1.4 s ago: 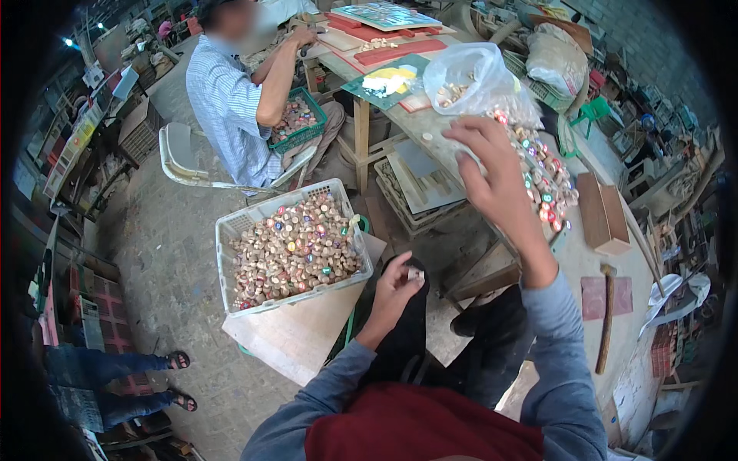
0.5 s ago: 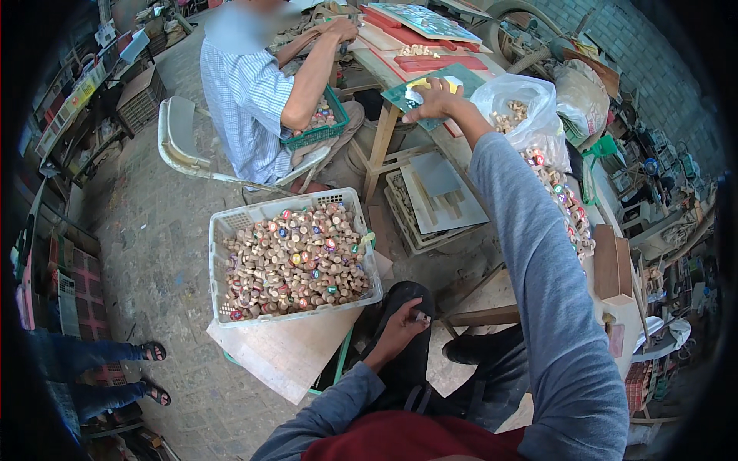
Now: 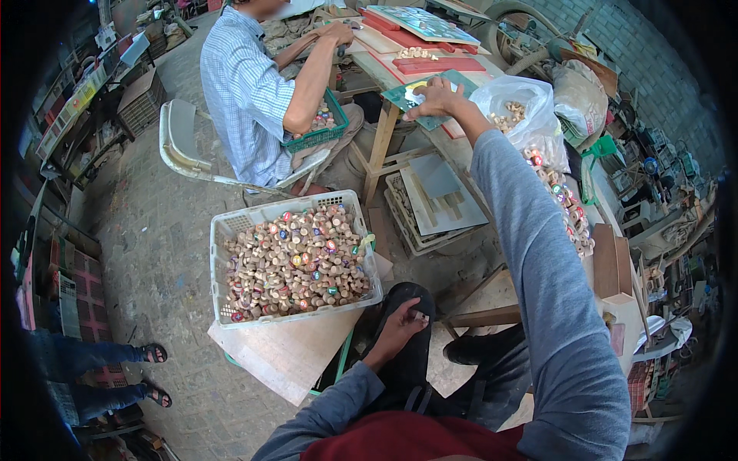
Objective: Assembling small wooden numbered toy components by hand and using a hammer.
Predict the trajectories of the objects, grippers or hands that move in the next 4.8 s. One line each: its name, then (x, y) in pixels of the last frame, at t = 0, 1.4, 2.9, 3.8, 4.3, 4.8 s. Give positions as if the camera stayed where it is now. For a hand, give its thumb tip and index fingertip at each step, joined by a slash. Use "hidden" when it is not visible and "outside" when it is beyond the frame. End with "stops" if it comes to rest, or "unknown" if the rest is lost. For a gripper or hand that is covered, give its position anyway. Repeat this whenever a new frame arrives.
wooden peg piece with blue number disc: (419, 316) (519, 333) (527, 335) (541, 358) stops
small wooden cap disc with white glue: hidden (526, 333) (534, 335) (551, 358) stops
left hand: (424, 323)/(420, 301) (520, 347)/(520, 277) (533, 348)/(526, 284) (539, 367)/(549, 304) (536, 371)/(533, 294) (534, 367)/(538, 298)
right hand: (407, 122)/(415, 92) (553, 349)/(550, 340) (547, 357)/(550, 345) (553, 377)/(559, 358) (544, 358)/(549, 351) (555, 358)/(562, 347)

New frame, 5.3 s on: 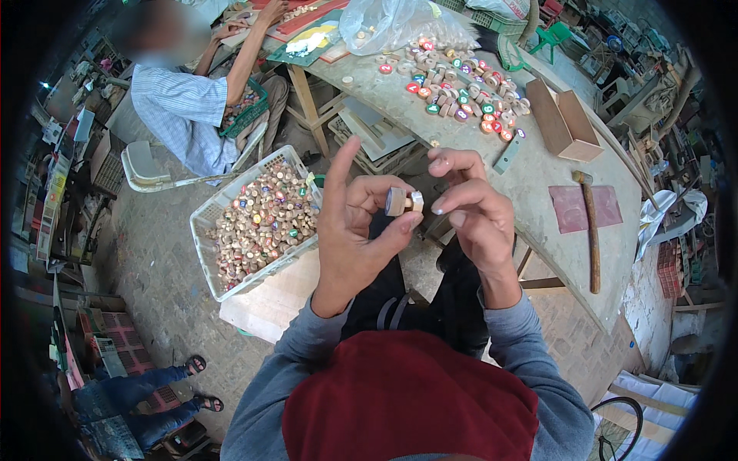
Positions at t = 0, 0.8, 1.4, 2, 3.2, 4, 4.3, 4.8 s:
wooden peg piece with blue number disc: (399, 202) (397, 202) (405, 199) (405, 203) (421, 203) (416, 199) (416, 209) (431, 219)
small wooden cap disc with white glue: (416, 202) (415, 203) (419, 194) (417, 196) (422, 189) (430, 198) (429, 210) (443, 217)
left hand: (414, 217)/(351, 140) (410, 223)/(369, 148) (403, 220)/(372, 153) (404, 225)/(375, 163) (416, 211)/(409, 195) (411, 217)/(343, 151) (412, 229)/(362, 163) (421, 226)/(396, 174)
right hand: (451, 228)/(431, 210) (418, 224)/(431, 164) (421, 211)/(447, 151) (422, 212)/(450, 161) (426, 218)/(498, 163) (431, 212)/(494, 158) (429, 222)/(497, 173) (444, 233)/(507, 194)

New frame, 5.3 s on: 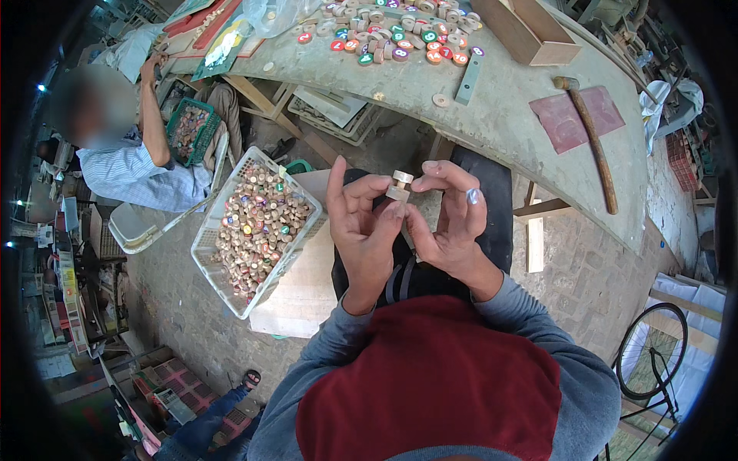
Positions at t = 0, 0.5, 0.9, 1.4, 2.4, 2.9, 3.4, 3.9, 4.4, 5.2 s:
wooden peg piece with blue number disc: (399, 190) (408, 197) (410, 193) (407, 183) (388, 195) (384, 192) (380, 184) (382, 180) (383, 184) (404, 188)
small wooden cap disc with white glue: (404, 177) (409, 181) (404, 179) (393, 176) (388, 178) (398, 187) (395, 181) (394, 176) (375, 172) (393, 183)
left hand: (394, 206)/(341, 161) (394, 210)/(354, 168) (399, 212)/(361, 171) (408, 198)/(347, 155) (381, 200)/(316, 148) (374, 193)/(329, 145) (364, 189)/(347, 147) (364, 183)/(348, 147) (383, 200)/(318, 149) (408, 207)/(361, 165)
right hand: (408, 204)/(467, 188) (418, 207)/(499, 190) (421, 208)/(506, 159) (427, 191)/(452, 131) (417, 213)/(399, 187) (413, 216)/(392, 181) (417, 215)/(403, 183) (413, 213)/(401, 188) (420, 206)/(424, 168) (417, 200)/(425, 144)

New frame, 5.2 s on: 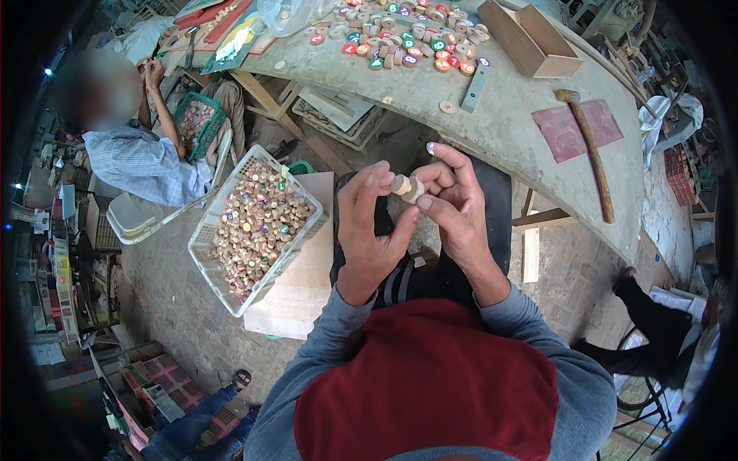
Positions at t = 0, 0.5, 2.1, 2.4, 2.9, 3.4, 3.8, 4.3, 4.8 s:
wooden peg piece with blue number disc: (411, 189) (404, 209) (360, 183) (378, 190) (394, 194) (388, 184) (382, 178) (389, 176) (394, 190)
small wooden cap disc with white glue: (399, 184) (417, 204) (515, 127) (510, 120) stops
thin plain wooden disc with hole: (446, 107) (446, 107) (446, 107) (446, 107) (446, 107) (446, 107) (447, 104) (415, 157) (527, 119)
left hand: (412, 208)/(371, 164) (409, 223)/(382, 157) (353, 199)/(344, 171) (369, 204)/(367, 178) (384, 205)/(385, 184) (379, 195)/(375, 173) (376, 194)/(369, 172) (385, 192)/(370, 172) (388, 202)/(378, 175)
right hand: (423, 202)/(432, 147) (426, 218)/(437, 131) (521, 140)/(546, 96) (517, 129)/(536, 91) (518, 126)/(530, 89) (480, 122)/(480, 72) (460, 115)/(449, 66) (439, 160)/(439, 113) (535, 127)/(546, 96)

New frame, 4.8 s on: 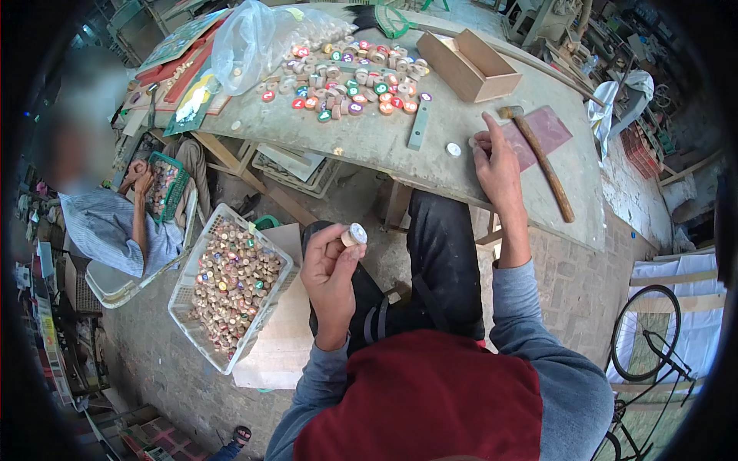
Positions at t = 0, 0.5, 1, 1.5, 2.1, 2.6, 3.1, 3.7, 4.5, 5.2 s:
wooden peg piece with blue number disc: (354, 236) (343, 243) (335, 251) (328, 244) (329, 238) (331, 243) stops
left hand: (350, 249)/(336, 225) (335, 253)/(331, 236) (329, 262)/(325, 246) (322, 257)/(303, 230) (326, 243)/(322, 229) stops
right hand: (481, 149)/(488, 116) (456, 164)/(449, 142) (437, 195)/(438, 180) (441, 200)/(452, 190) (464, 194)/(476, 187) (357, 71)/(338, 67) (347, 71)/(339, 70) (327, 55)/(322, 52) (286, 21)/(291, 34) (348, 36)/(347, 43)

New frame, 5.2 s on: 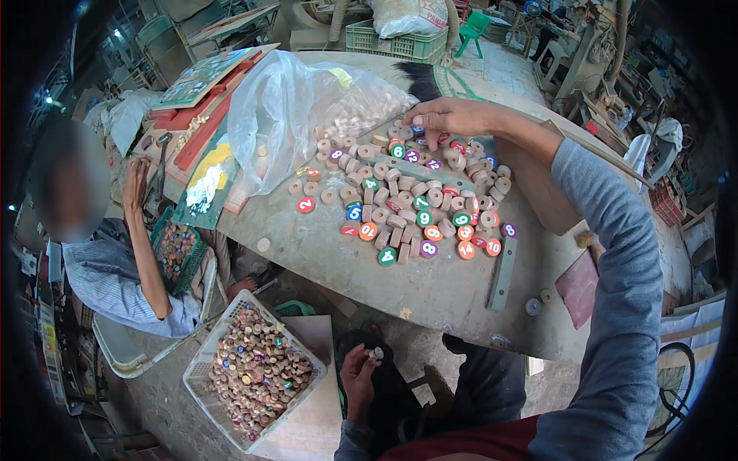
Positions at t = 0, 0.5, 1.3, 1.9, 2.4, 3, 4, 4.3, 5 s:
wooden peg piece with blue number disc: (376, 354) (375, 352) (375, 352) (376, 351) (375, 348) (366, 349) (375, 393) (374, 391) (359, 374)
plain wooden disc with hole: hidden hidden hidden hidden (509, 227) (535, 263) stops
left hand: (372, 358)/(365, 345) (372, 357)/(364, 345) (370, 357)/(363, 344) (372, 357)/(364, 344) (370, 353)/(362, 339) (363, 354)/(354, 339) (367, 398)/(366, 388) (366, 396)/(359, 379) (354, 379)/(343, 359)
right hand: (415, 119)/(408, 124) (411, 135)/(380, 127) (434, 144)/(395, 116) (437, 145)/(390, 111) (522, 219)/(477, 173) (518, 232)/(501, 196) (498, 217)/(482, 179) (451, 222)/(423, 182) (464, 167)/(460, 158)

